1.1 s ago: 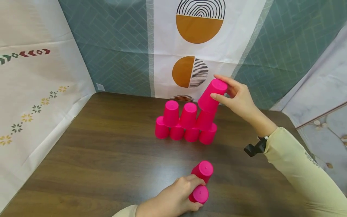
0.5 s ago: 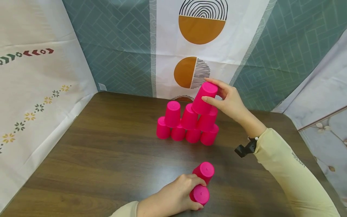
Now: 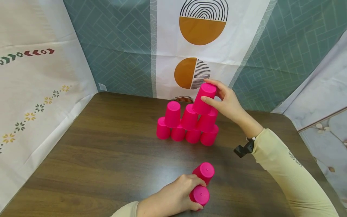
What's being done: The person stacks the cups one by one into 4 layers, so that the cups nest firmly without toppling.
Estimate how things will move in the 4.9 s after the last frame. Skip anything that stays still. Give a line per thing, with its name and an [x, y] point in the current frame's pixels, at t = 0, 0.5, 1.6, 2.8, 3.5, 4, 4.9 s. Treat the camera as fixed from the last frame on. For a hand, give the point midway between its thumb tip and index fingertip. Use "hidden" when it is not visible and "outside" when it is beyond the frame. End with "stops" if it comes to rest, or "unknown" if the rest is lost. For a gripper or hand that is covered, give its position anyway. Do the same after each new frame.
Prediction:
pink plastic cup: [200, 195] [200, 196] [188, 193] [166, 113] [173, 94] [178, 92] [185, 96]
left hand: [203, 199] [203, 200] [190, 195] [162, 106] [168, 84] [176, 83] [184, 88]
right hand: [202, 88] [210, 92] [220, 142] [204, 171] stops

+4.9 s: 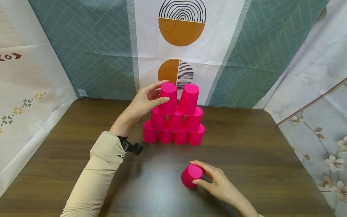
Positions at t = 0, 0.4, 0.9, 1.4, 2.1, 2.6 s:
pink plastic cup: [192, 175] [192, 175] [192, 174] [207, 137] [197, 83] [182, 68]
right hand: [190, 173] [190, 172] [192, 172] [210, 136] [202, 75] [183, 52]

